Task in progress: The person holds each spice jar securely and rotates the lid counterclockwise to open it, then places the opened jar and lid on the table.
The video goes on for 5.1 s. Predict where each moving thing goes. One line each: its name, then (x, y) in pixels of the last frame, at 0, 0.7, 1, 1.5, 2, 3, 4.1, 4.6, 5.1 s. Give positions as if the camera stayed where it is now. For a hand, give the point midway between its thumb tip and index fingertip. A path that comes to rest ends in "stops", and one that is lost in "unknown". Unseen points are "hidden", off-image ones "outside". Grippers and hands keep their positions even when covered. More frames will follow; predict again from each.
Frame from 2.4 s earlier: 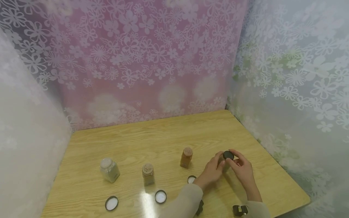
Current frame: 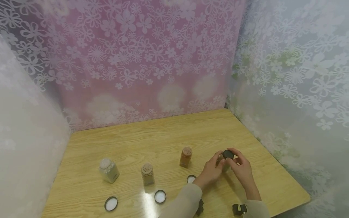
black jar lid with white liner: (228, 154) (229, 155) (229, 154) (228, 154) (228, 155) (233, 158) (230, 179) (230, 182) (230, 183)
right hand: (231, 153) (232, 152) (231, 153) (229, 153) (228, 152) (234, 155) (233, 177) (232, 180) (231, 182)

